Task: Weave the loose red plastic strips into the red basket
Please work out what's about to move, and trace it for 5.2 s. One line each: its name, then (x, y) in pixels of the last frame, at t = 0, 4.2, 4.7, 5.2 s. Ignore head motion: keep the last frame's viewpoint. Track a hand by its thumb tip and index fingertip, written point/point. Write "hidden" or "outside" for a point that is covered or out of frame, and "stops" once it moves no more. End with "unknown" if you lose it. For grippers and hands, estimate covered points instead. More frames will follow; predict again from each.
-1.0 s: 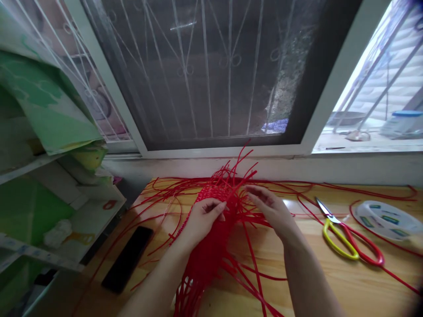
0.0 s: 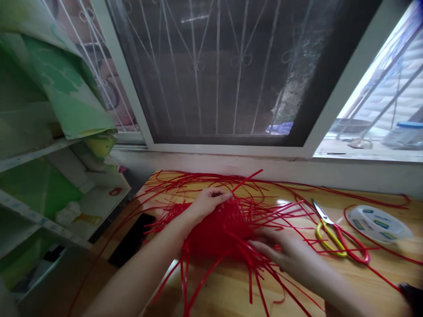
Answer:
red woven plastic basket: (213, 231) (211, 239) stops
left hand: (233, 194)/(230, 198) (219, 247)/(215, 237) (221, 264)/(228, 225) (219, 257)/(223, 210)

